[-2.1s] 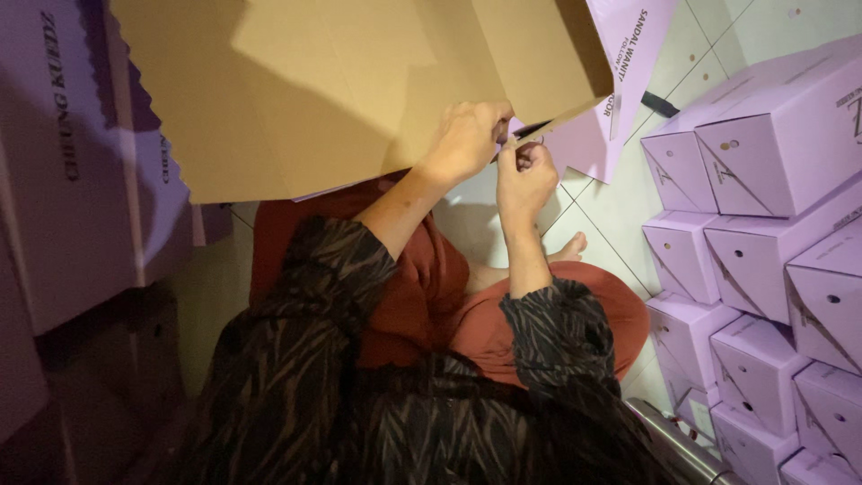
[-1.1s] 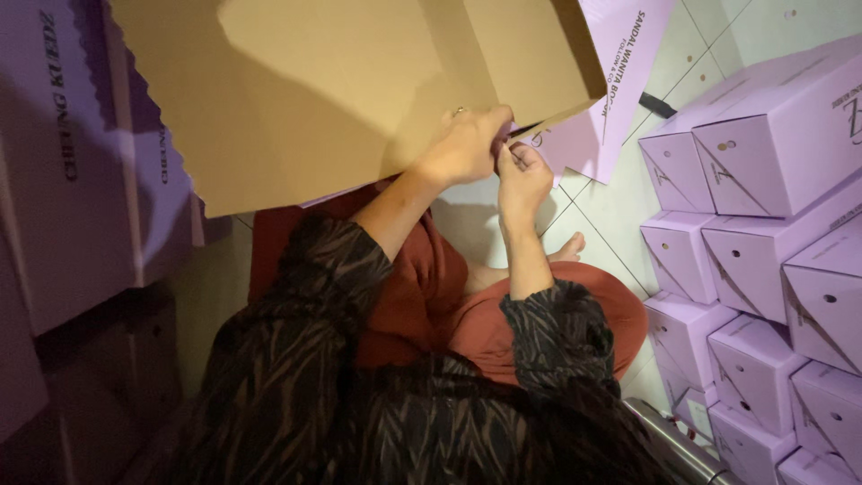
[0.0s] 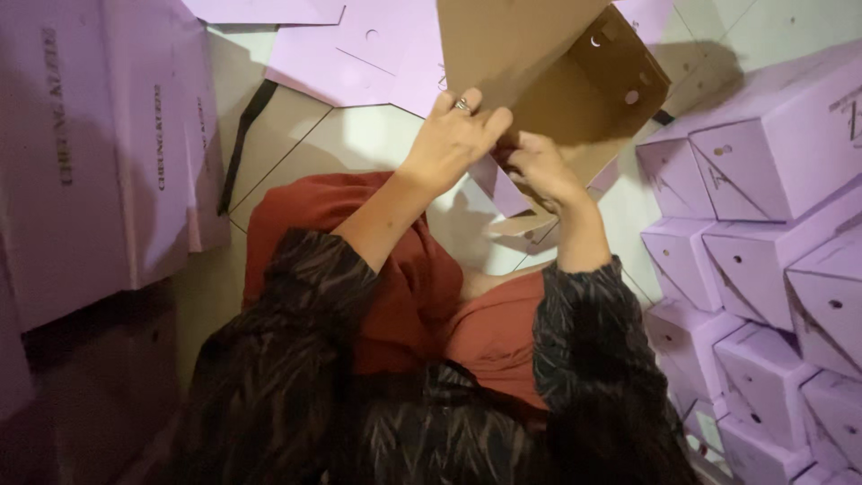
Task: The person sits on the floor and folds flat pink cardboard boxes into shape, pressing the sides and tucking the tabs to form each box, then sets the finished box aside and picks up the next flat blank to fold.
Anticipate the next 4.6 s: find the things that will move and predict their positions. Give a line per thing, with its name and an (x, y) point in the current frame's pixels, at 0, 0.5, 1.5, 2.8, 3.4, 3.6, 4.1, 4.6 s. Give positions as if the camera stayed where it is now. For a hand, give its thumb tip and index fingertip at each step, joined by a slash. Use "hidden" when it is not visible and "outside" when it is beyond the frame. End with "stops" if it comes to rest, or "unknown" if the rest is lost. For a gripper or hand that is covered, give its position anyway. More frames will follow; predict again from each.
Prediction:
pink cardboard shoe box: (559, 94) (550, 99) (547, 108) (549, 120) (552, 119) (549, 118) (523, 115) (510, 108)
left hand: (483, 132)/(491, 125) (472, 133)/(479, 124) (459, 129)/(439, 135) (454, 138)/(443, 143) (464, 133)/(443, 147) (460, 133)/(444, 145) (430, 101)/(426, 125) (420, 95)/(416, 129)
right hand: (506, 158)/(486, 145) (484, 137)/(477, 134) (472, 146)/(465, 148) (467, 150)/(466, 150) (470, 166)/(467, 152) (467, 162)/(467, 149) outside outside

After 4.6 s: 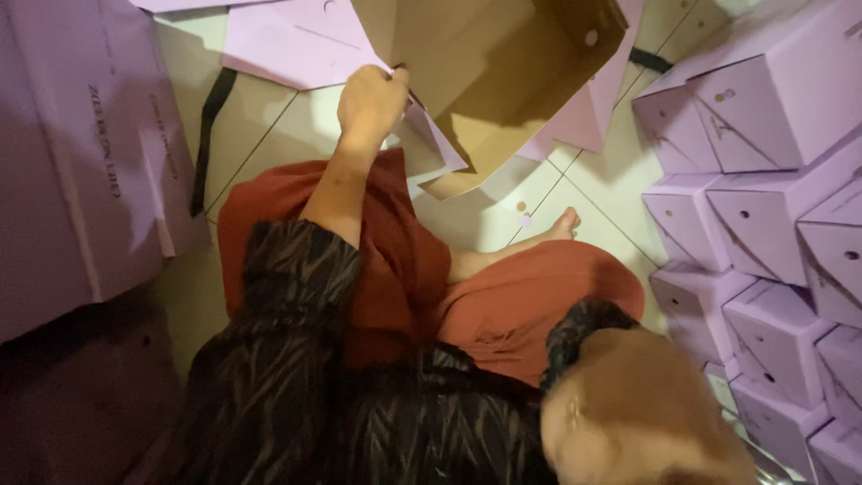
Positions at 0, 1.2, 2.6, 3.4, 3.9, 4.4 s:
pink cardboard shoe box: (498, 74) (500, 17) (489, 27) (436, 39) (445, 45) (449, 35)
left hand: (403, 69)/(402, 106) (480, 100)/(480, 87) (492, 123)/(499, 121) (471, 142)/(467, 129) (473, 141)/(472, 137) (470, 133)/(473, 137)
right hand: outside (553, 102)/(569, 112) (547, 119)/(547, 94) (493, 144)/(490, 117) (500, 150)/(498, 106) (495, 151)/(494, 104)

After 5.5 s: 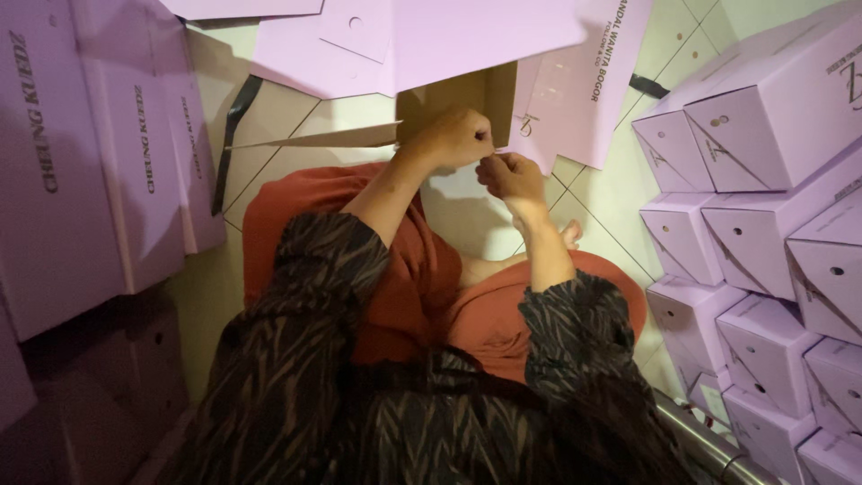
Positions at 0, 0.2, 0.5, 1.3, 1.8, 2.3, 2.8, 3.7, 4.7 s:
pink cardboard shoe box: (455, 67) (465, 64) (463, 65) (449, 67) (448, 75) (404, 86) (404, 89) (415, 94) (392, 100)
left hand: (489, 146)/(485, 145) (477, 148)/(474, 151) (486, 146)/(482, 146) (479, 129)/(478, 132) (475, 124)/(473, 126) (472, 130)/(470, 131) (454, 135)/(453, 137) (450, 147)/(449, 148) (471, 148)/(473, 149)
right hand: (487, 152)/(483, 160) (483, 157)/(474, 161) (482, 159)/(471, 161) (484, 160)/(473, 156) (481, 166)/(476, 166) (473, 172)/(473, 169) (480, 167)/(474, 169) (477, 169)/(466, 171) (470, 171)/(465, 171)

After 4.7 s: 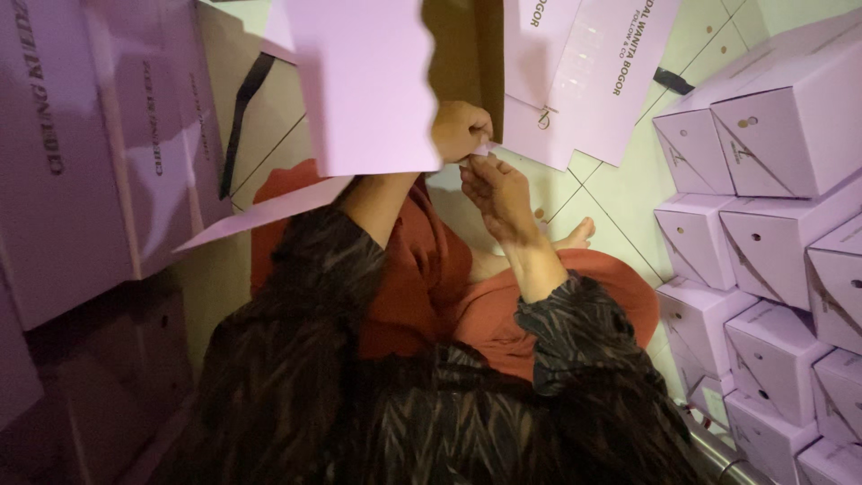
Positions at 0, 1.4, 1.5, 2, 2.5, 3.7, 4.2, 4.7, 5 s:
pink cardboard shoe box: (404, 84) (385, 74) (392, 73) (485, 61) (530, 52) (531, 51) (531, 49) (536, 43) (529, 41)
left hand: (483, 136)/(485, 138) (498, 144)/(493, 142) (497, 150)/(497, 145) (504, 172)/(503, 173) (480, 153)/(504, 138) (459, 132)/(461, 142) (465, 134)/(471, 139) (464, 95)/(472, 66) (478, 81)/(425, 32)
right hand: (480, 160)/(475, 160) (498, 157)/(488, 162) (496, 162)/(487, 165) (537, 140)/(531, 147) (500, 162)/(498, 153) (470, 174)/(489, 160) (477, 155)/(486, 151) (468, 146)/(477, 139) (464, 141)/(472, 136)

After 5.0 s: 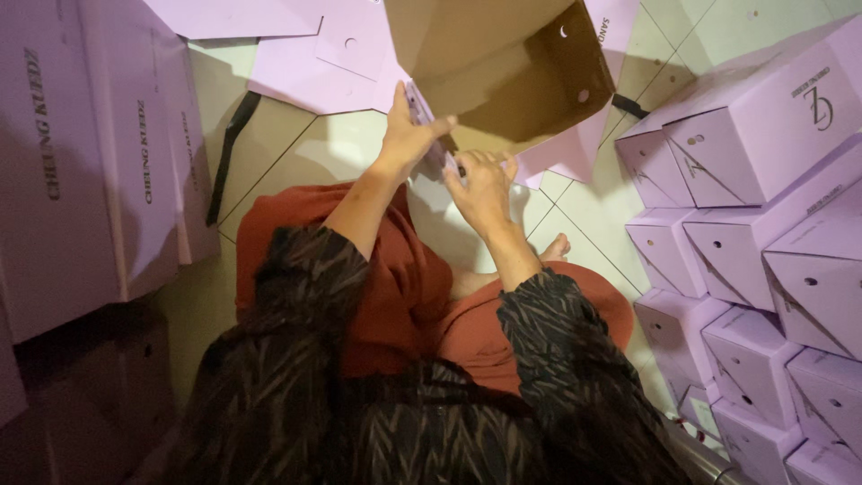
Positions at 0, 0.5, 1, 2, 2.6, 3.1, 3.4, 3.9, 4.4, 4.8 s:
pink cardboard shoe box: (501, 78) (500, 103) (498, 100) (505, 90) (502, 105) (500, 121) (499, 125) (499, 127) (495, 125) (506, 133)
left hand: (455, 115)/(404, 72) (408, 111)/(392, 53) (411, 88)/(398, 42) (406, 50)/outside (444, 109)/(460, 46) (459, 99)/(466, 62) (464, 109)/(462, 67) (468, 121)/(455, 15) (453, 101)/outside (436, 62)/(398, 24)
right hand: (445, 170)/(454, 166) (553, 141)/(563, 101) (540, 167)/(541, 162) (623, 97)/(678, 79) (618, 127)/(703, 75) (644, 131)/(641, 90) (635, 121)/(627, 95) (637, 125)/(627, 96) (683, 111)/(726, 58) (701, 104)/(710, 51)

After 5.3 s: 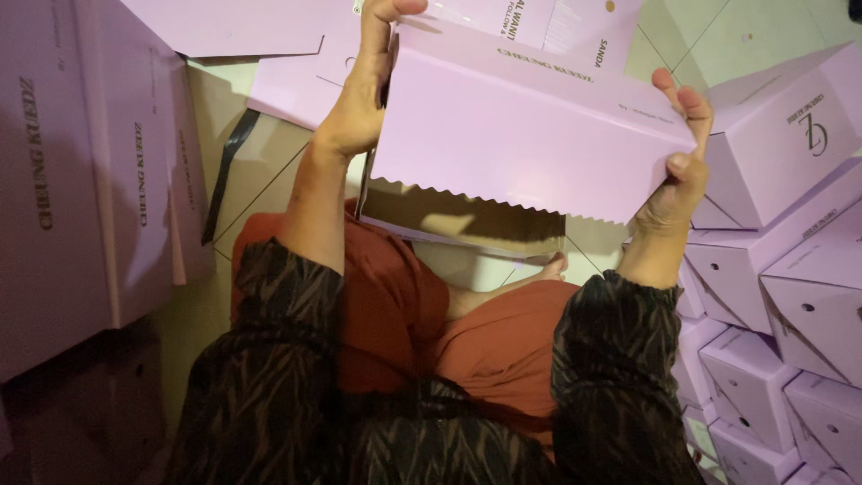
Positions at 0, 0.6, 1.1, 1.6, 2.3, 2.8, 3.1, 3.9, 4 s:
pink cardboard shoe box: (498, 151) (494, 150) (490, 151) (490, 146) (490, 151) (479, 156) (479, 148) (485, 143) (501, 131)
left hand: (442, 118)/(416, 15) (450, 117)/(434, 38) (421, 158)/(423, 13) (436, 98)/(442, 62) (434, 102)/(444, 56) (371, 114)/(372, 94) (383, 80)/(376, 65) (401, 69)/(399, 55) (408, 60)/(407, 35)
right hand: (672, 159)/(682, 101) (613, 163)/(637, 112) (618, 156)/(635, 118) (628, 137)/(638, 101) (608, 162)/(630, 124) (560, 213)/(613, 146) (556, 207)/(596, 126) (538, 211)/(599, 143) (549, 209)/(619, 141)

